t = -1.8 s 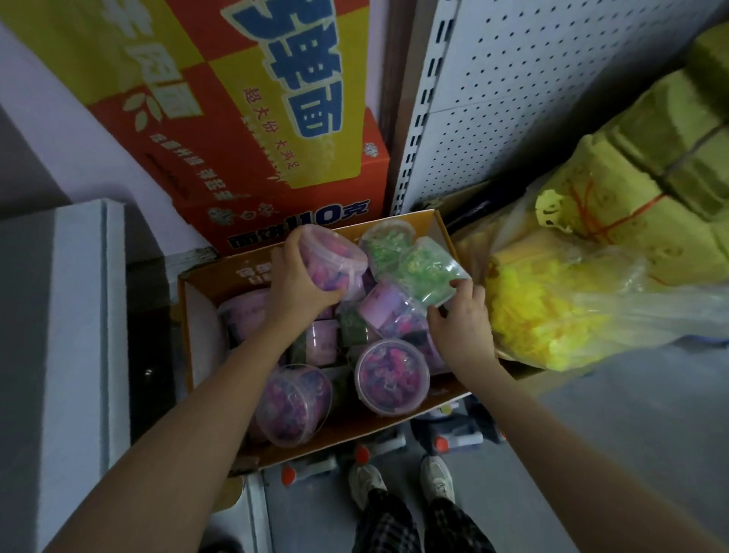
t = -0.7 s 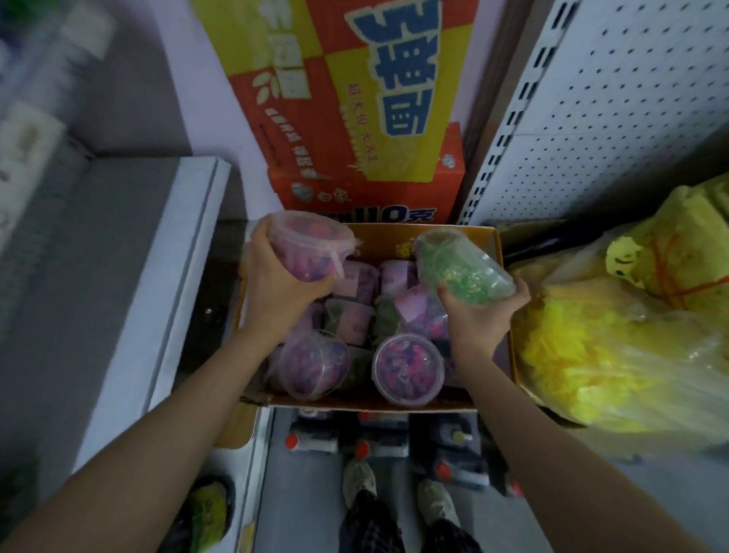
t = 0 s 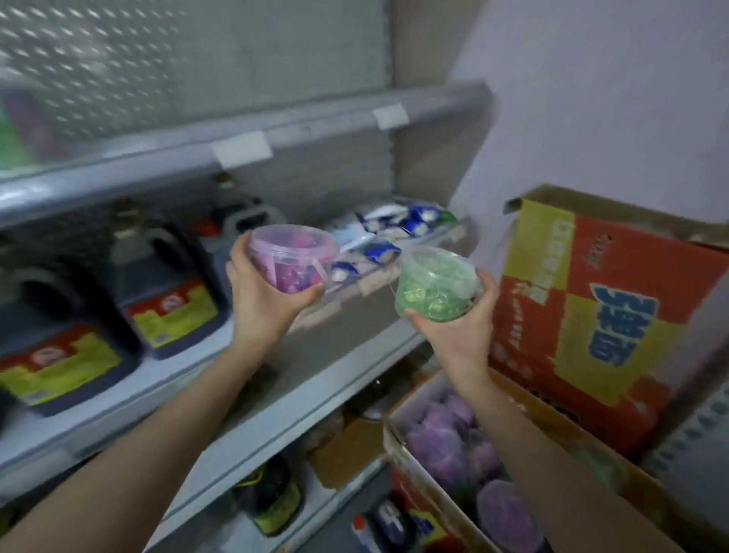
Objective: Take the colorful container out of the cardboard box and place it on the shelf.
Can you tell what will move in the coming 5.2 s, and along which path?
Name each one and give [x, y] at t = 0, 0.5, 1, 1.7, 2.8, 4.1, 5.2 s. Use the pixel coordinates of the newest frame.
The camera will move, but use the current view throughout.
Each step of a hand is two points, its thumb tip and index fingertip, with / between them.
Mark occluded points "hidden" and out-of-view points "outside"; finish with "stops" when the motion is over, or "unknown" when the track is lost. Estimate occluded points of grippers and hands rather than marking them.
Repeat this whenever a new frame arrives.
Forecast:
clear tub of pink and blue pods: [293, 258] outside outside outside stops
clear tub of green pods: [435, 285] [212, 134] [101, 83] [113, 108] stops
clear tub of pink and blue pods: [509, 515] [509, 515] [509, 515] [509, 515] [509, 515] [509, 515] [538, 532]
pod tub with pink label: [547, 491] [547, 491] [547, 491] [547, 491] [547, 491] [558, 490] [609, 514]
left hand: [324, 290]/[256, 237] [20, 199]/outside [15, 131]/outside [25, 183]/outside [434, 364]/[438, 352] [469, 461]/[465, 438] [522, 542]/[550, 504]
right hand: [406, 317]/[470, 270] [180, 181]/[248, 104] [79, 114]/[126, 33] [195, 164]/[207, 128] [562, 427]/[562, 410] [537, 460]/[578, 500] [580, 496]/[648, 520]

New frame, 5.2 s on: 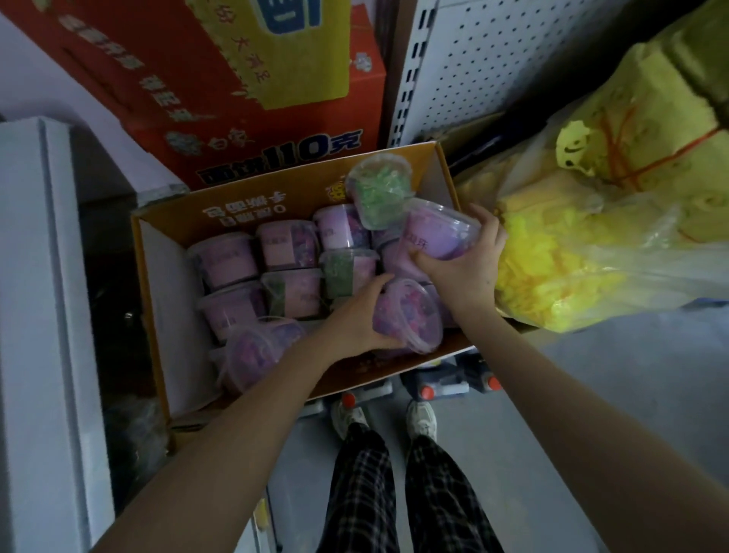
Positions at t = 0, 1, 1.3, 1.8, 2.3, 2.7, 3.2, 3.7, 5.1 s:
clear tub of pink and blue pods: [406, 315] [119, 345] hidden hidden hidden hidden hidden hidden hidden
pod tub with pink label: [437, 233] [339, 208] hidden hidden hidden hidden hidden hidden hidden
left hand: [407, 345]/[389, 273] [213, 346]/[62, 306] unknown
right hand: [414, 252]/[470, 207] [306, 253]/[364, 124] unknown

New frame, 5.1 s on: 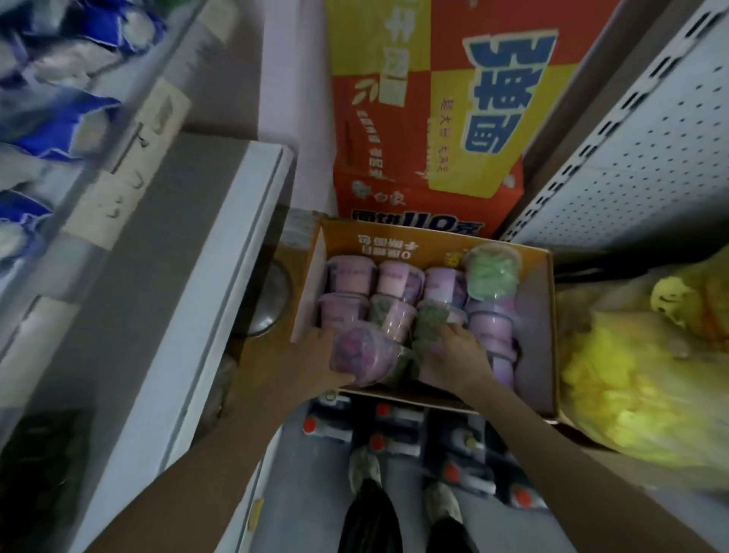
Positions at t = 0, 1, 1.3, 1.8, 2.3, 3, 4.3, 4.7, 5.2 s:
clear tub of pink and blue pods: [362, 351] [374, 314] [387, 308] [403, 266] [388, 272] [237, 312] hidden hidden hidden
clear tub of green pods: [492, 273] [492, 273] [492, 273] [489, 268] [485, 258] [458, 191] hidden hidden hidden
left hand: [363, 374]/[342, 335] [393, 319]/[351, 292] [399, 333]/[366, 275] [417, 282]/[384, 236] [405, 286]/[366, 241] [311, 308]/[125, 255] unknown
right hand: [426, 349]/[435, 332] [467, 354]/[466, 334] [481, 344]/[483, 322] [469, 278]/[507, 258] [462, 264]/[509, 241] [431, 245]/[495, 137] unknown

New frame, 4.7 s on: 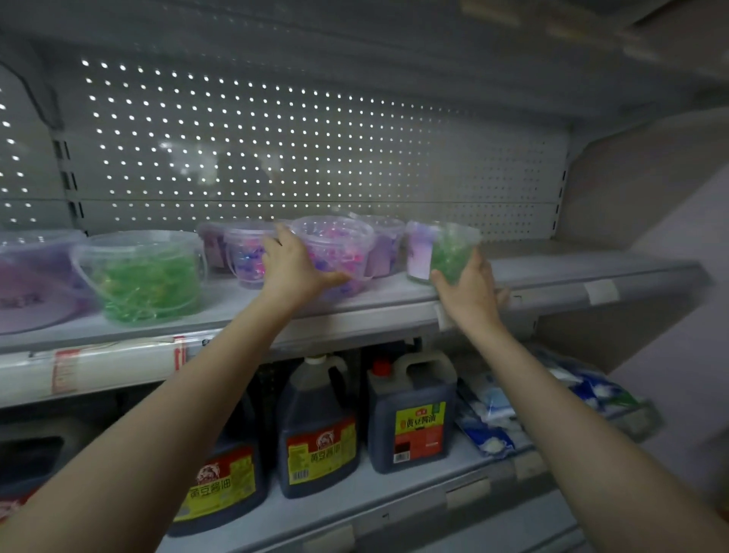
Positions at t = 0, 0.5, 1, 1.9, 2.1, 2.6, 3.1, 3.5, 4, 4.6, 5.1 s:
pod tub with pink label: outside outside outside outside outside outside outside outside outside [674, 539] [610, 416]
left hand: [352, 279]/[280, 227] [359, 321]/[347, 274] [495, 528]/[495, 489] outside outside outside outside outside outside outside/[634, 479] [644, 462]/[566, 358]
right hand: [436, 267]/[476, 244] [488, 344]/[502, 311] outside outside outside outside outside outside outside outside outside

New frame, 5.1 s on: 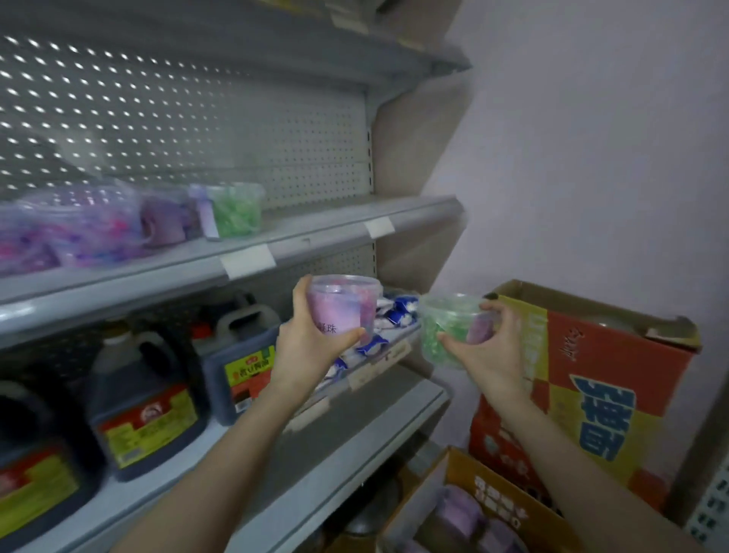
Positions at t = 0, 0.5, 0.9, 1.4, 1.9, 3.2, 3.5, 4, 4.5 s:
pod tub with pink label: [343, 308] [282, 219] [271, 185] [248, 203] [243, 208] stops
green pod tub with pink label: [456, 330] [372, 243] [336, 199] [309, 185] [300, 200] stops
left hand: [364, 332]/[314, 275] [307, 242]/[242, 181] [294, 200]/[233, 149] [262, 219]/[213, 179] [265, 226]/[231, 182] [401, 479]/[402, 456] [422, 508]/[424, 484] [449, 512]/[451, 494] [469, 524]/[463, 482]
right hand: [438, 334]/[478, 305] [355, 249]/[388, 216] [322, 197]/[352, 170] [299, 183]/[327, 163] [321, 220]/[338, 197] [501, 502]/[498, 469] [514, 545]/[507, 515] outside/[514, 535] [486, 535]/[519, 528]

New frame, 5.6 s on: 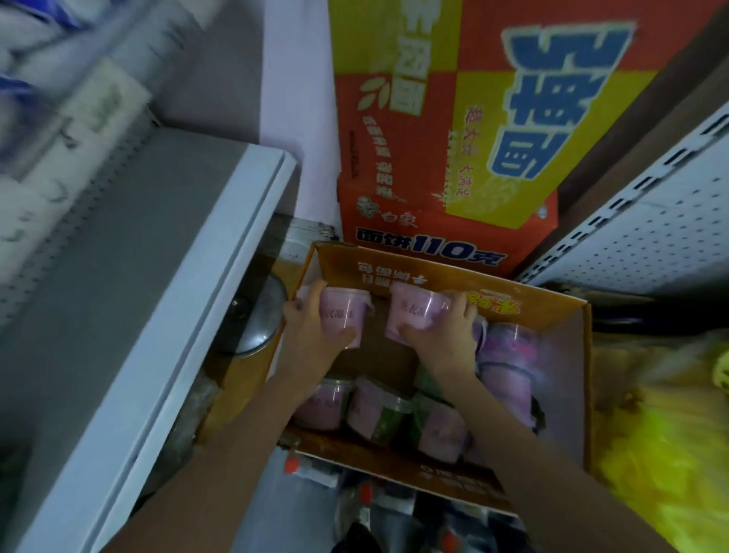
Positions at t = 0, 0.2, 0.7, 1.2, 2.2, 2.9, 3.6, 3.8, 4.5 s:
pod tub with pink label: [341, 316] [318, 316] hidden hidden hidden hidden hidden hidden hidden
pod tub with pink label: [417, 315] [433, 308] [376, 152] hidden hidden hidden hidden hidden hidden
left hand: [359, 328]/[326, 280] [346, 339]/[296, 277] unknown
right hand: [405, 325]/[441, 291] [408, 331]/[451, 280] unknown

